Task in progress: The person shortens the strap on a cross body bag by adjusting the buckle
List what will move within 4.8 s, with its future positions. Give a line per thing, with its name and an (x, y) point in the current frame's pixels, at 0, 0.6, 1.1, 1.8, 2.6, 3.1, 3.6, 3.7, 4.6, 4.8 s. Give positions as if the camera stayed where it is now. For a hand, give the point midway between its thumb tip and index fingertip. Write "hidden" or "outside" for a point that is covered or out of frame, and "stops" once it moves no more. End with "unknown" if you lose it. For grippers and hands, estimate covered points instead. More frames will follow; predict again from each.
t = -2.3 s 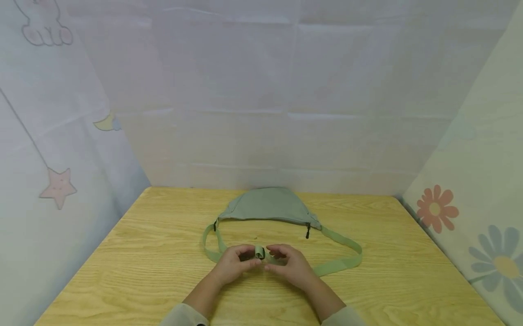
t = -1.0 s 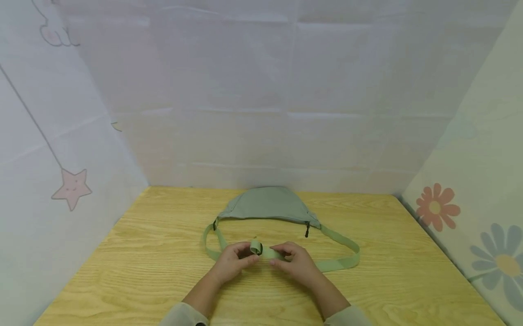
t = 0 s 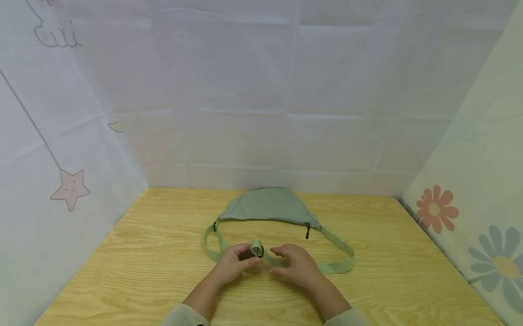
right hand: (274, 262) (279, 265) (283, 256) (272, 257) (271, 261) (280, 263) (283, 259) (282, 258) (274, 258) (273, 257)

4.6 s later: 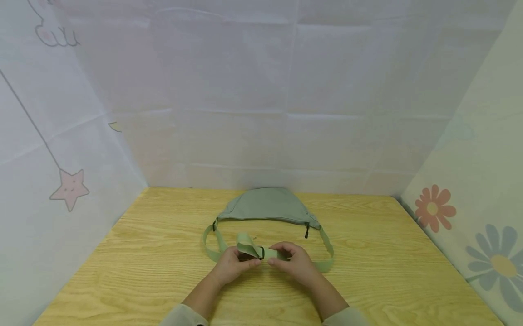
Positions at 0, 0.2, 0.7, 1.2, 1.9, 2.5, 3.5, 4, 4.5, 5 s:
left hand: (267, 258) (267, 259) (266, 265) (266, 267) (266, 267) (263, 264) (253, 258) (246, 256) (242, 256) (236, 255)

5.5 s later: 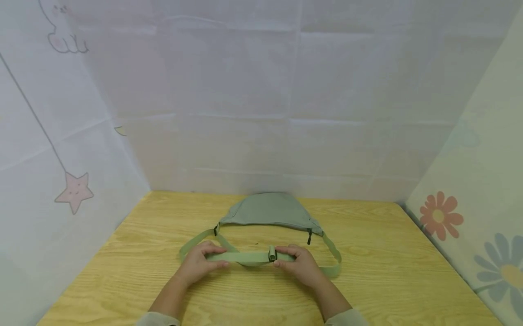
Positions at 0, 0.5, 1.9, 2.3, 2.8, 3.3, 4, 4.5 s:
left hand: (232, 260) (228, 260) (252, 264) (275, 265) (278, 265) (277, 260) (273, 258) (273, 258)

